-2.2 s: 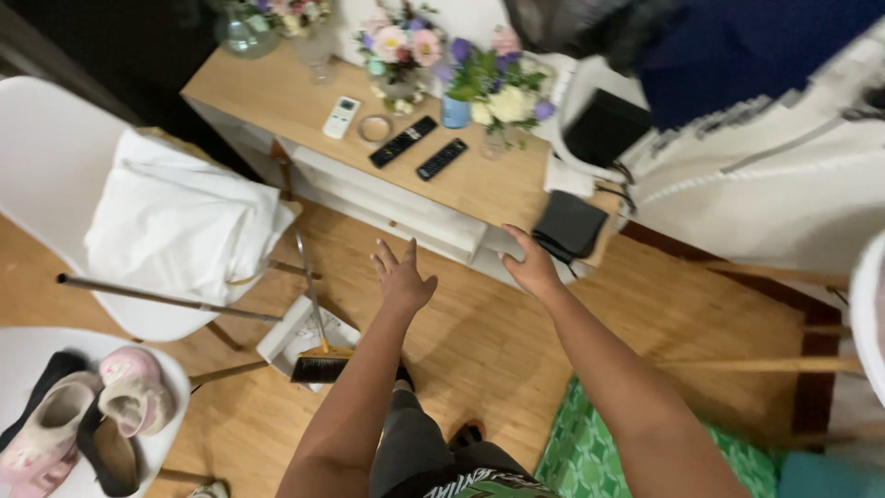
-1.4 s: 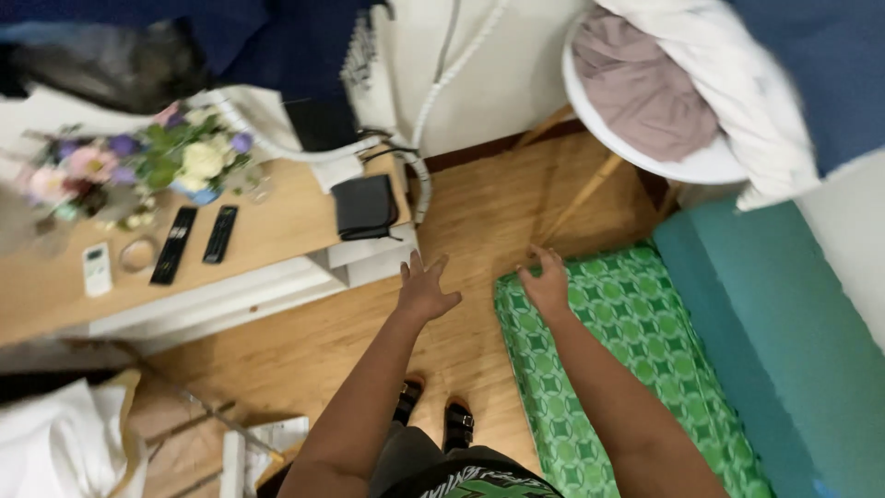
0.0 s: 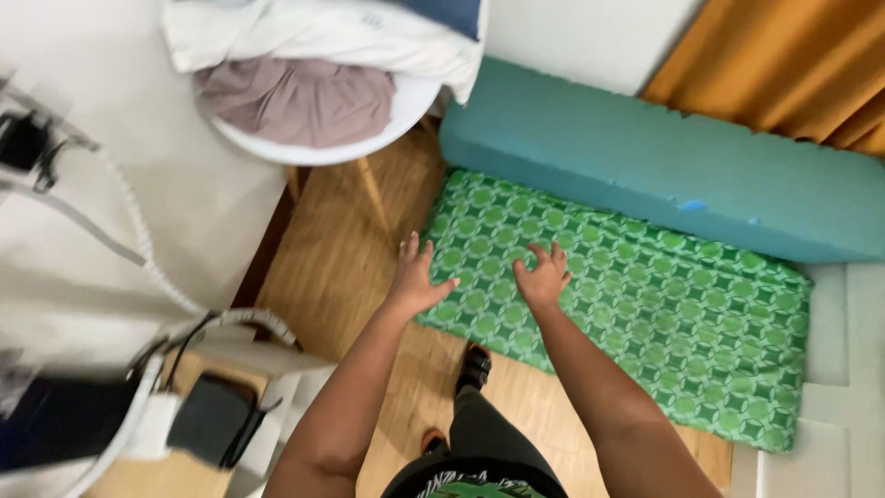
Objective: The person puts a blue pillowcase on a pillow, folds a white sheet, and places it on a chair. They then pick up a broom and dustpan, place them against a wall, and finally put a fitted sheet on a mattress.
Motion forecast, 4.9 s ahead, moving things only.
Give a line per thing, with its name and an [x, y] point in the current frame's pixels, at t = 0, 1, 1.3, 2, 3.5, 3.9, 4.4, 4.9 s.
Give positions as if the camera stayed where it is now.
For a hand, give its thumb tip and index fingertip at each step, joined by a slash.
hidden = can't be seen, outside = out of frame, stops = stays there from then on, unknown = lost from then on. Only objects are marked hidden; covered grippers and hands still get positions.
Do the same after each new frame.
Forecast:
left hand: [455, 286]/[427, 242] [488, 221]/[465, 186] [507, 196]/[481, 171] [526, 158]/[502, 140] [464, 273]/[416, 252] [422, 333]/[374, 316] [379, 487]/[324, 493] outside
right hand: [517, 261]/[530, 245] [546, 218]/[582, 196] [574, 205]/[601, 179] [632, 167]/[629, 152] [497, 232]/[479, 196] [438, 303]/[411, 272] [370, 446]/[340, 419] outside

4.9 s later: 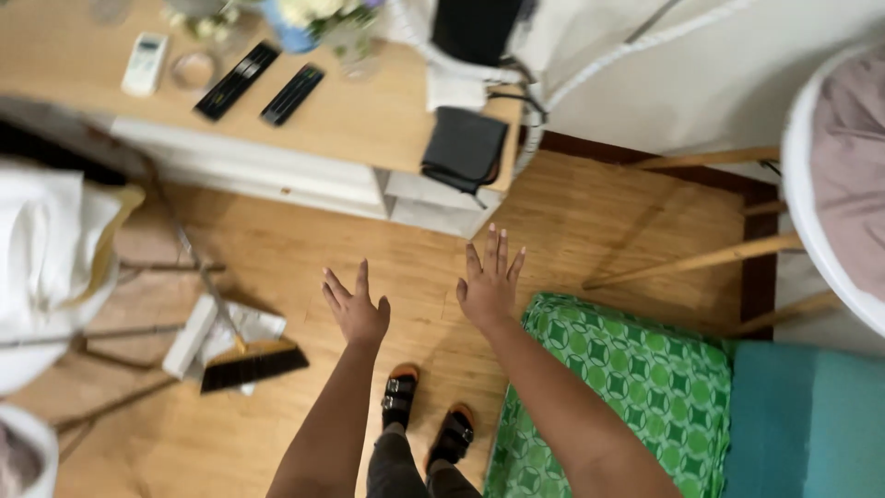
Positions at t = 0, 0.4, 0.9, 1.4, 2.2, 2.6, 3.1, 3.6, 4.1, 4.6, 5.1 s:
broom with yellow grip and metal pole: [207, 284] [207, 284] [207, 284] [242, 275] [262, 270] [259, 270] [257, 293] [258, 296] [234, 279] [117, 221] [114, 247]
left hand: [386, 300]/[365, 262] [332, 328]/[296, 301] [282, 312]/[255, 302] [272, 286]/[261, 283] [280, 274]/[267, 270] [277, 283]/[273, 280] [272, 314]/[263, 314] [267, 370]/[274, 365] [243, 385]/[247, 376] [179, 340]/[164, 328] outside
right hand: [460, 283]/[470, 245] [407, 285]/[411, 248] [303, 280]/[302, 239] [280, 255]/[270, 239] [288, 255]/[271, 245] [291, 259]/[281, 247] [270, 275]/[266, 254] [259, 277]/[278, 247] [227, 250]/[234, 248] [109, 230]/[118, 219] [113, 269]/[132, 260]

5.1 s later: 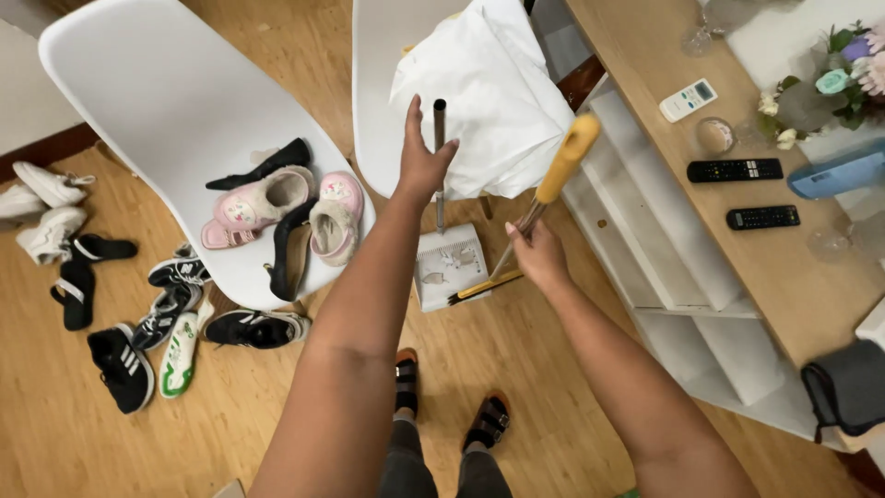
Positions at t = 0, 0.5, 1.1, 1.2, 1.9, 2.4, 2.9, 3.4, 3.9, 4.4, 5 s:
broom with yellow grip and metal pole: [532, 219] [484, 227] [455, 269] [445, 278] [304, 332] [130, 364] outside outside outside outside [69, 9]
white long-handled dustpan: [448, 266] [456, 272] [446, 314] [438, 327] [334, 403] [223, 463] [45, 443] outside outside outside [30, 49]
left hand: [456, 143]/[415, 95] [459, 192]/[472, 175] [435, 257]/[432, 233] [415, 274]/[417, 239] [245, 405]/[258, 355] [53, 396]/[79, 335] outside outside outside outside outside
right hand: [510, 225]/[520, 229] [476, 235]/[485, 205] [440, 275]/[442, 253] [428, 284]/[430, 263] [289, 358]/[309, 339] [156, 368]/[176, 357] outside/[0, 345] outside outside [21, 49]/[39, 45] [98, 40]/[98, 32]

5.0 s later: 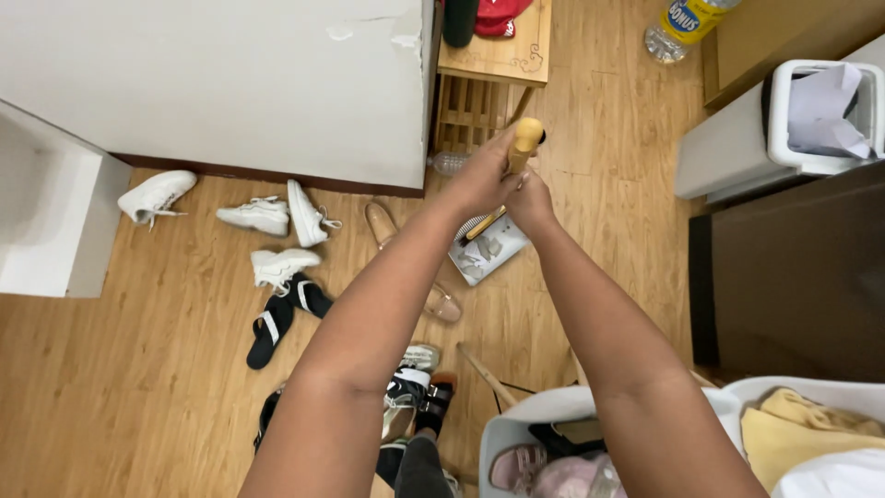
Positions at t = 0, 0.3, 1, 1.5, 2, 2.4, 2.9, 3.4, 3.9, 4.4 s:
broom with yellow grip and metal pole: [514, 163] [479, 135] [442, 126] [436, 114] [436, 114] [437, 119] [431, 128] [446, 119] [482, 111] [471, 113]
white long-handled dustpan: [488, 245] [473, 210] [450, 190] [450, 190] [450, 190] [450, 190] [450, 190] [450, 190] [450, 190] [457, 201]
left hand: [525, 176]/[530, 127] [486, 130]/[493, 92] [448, 118]/[427, 90] [443, 106]/[432, 103] [437, 98]/[427, 120] [420, 92]/[431, 105] [439, 97]/[424, 104] [453, 87]/[441, 91] [460, 131]/[444, 88] [453, 159]/[440, 125]
right hand: [502, 180]/[504, 167] [492, 186]/[499, 163] [465, 168]/[485, 124] [451, 155]/[466, 102] [453, 170]/[458, 153] [470, 185]/[466, 174] [478, 190]/[469, 178] [466, 168]/[474, 149] [479, 94]/[487, 82] [480, 130]/[491, 99]

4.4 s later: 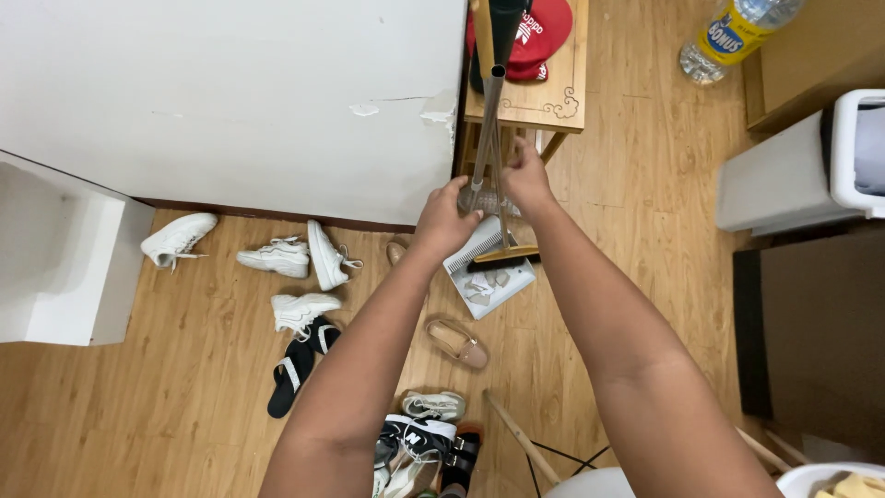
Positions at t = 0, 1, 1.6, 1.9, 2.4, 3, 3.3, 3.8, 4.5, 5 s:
white long-handled dustpan: [489, 270] [482, 228] [482, 228] [482, 228] [482, 228] hidden hidden hidden hidden hidden
left hand: [480, 215]/[463, 177] [533, 305]/[511, 270] [660, 460]/[648, 403] outside outside outside outside outside outside outside
right hand: [506, 174]/[516, 139] [562, 315]/[529, 275] outside/[722, 425] outside outside outside outside outside outside outside

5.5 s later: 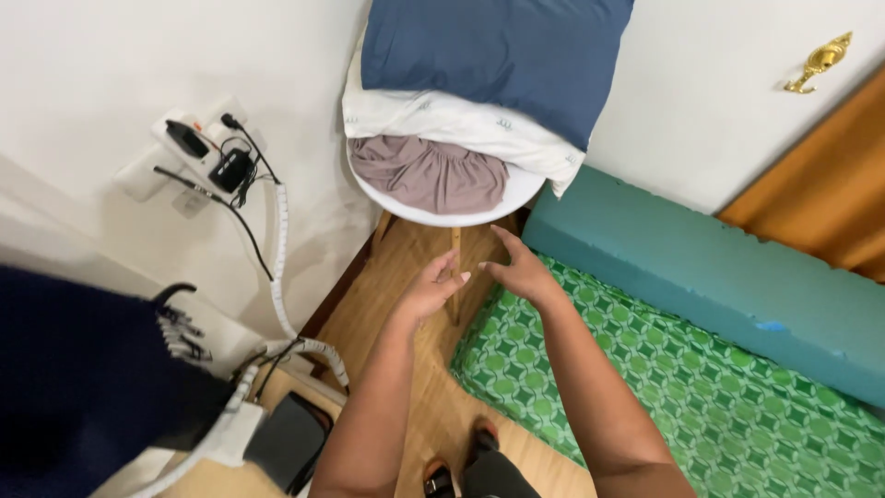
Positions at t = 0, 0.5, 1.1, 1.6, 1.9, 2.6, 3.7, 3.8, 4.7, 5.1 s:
mauve fitted sheet: [429, 174] [429, 174] [429, 174] [449, 181] [453, 171] [595, 156] [533, 193] [526, 201] [584, 232] [588, 249]
left hand: [465, 275]/[454, 251] [465, 203]/[458, 183] [426, 160]/[419, 146] [438, 147]/[438, 161] [435, 133]/[456, 143] [459, 120]/[463, 127] [536, 159]/[560, 146] [530, 167]/[552, 150] [437, 169]/[437, 159] [489, 142]/[507, 101]
right hand: [482, 266]/[495, 225] [485, 192]/[491, 157] [439, 171]/[450, 150] [440, 195]/[450, 163] [463, 171]/[466, 166] [670, 98]/[662, 103] [557, 204]/[591, 157] [552, 217]/[569, 182] [759, 222]/[760, 213] [754, 263]/[757, 260]

